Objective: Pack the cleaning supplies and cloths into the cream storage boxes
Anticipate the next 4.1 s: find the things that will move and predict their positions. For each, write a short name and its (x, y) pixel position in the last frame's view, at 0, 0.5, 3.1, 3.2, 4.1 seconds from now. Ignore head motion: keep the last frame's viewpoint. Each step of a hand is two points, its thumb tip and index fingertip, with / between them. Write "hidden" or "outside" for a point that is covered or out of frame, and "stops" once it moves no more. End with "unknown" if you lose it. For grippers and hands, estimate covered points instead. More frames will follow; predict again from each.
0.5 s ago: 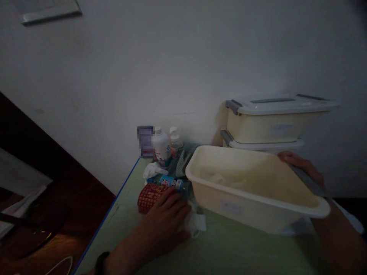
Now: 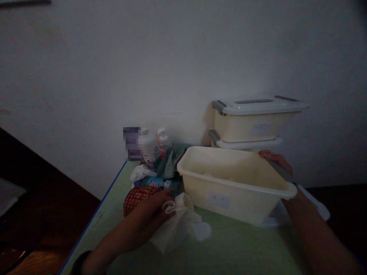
crumpled white wipe cloth: (175, 227) (168, 158) (214, 186) stops
small white plastic scoop: (200, 231) hidden (198, 156) (199, 156) (215, 180)
left hand: (169, 212)/(176, 210) (162, 142)/(167, 146) (203, 151)/(198, 147) (204, 149)/(199, 145) (199, 194)/(205, 186)

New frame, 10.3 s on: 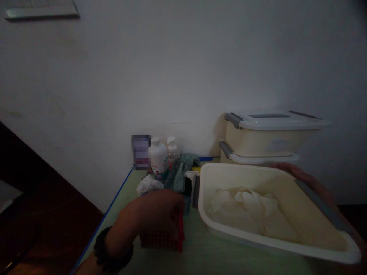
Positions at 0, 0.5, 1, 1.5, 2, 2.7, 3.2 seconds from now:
crumpled white wipe cloth: (245, 208) (245, 208) (241, 208) (237, 208) (236, 203) (233, 204) (245, 193)
green textured cloth: (177, 176) (177, 176) (177, 176) (177, 172) (176, 167) (170, 158) (184, 174)
left hand: (174, 234)/(181, 214) (168, 225)/(174, 209) (170, 222)/(175, 205) (187, 207)/(190, 189) (168, 167)/(168, 168) (162, 158)/(166, 162) (175, 184)/(181, 186)

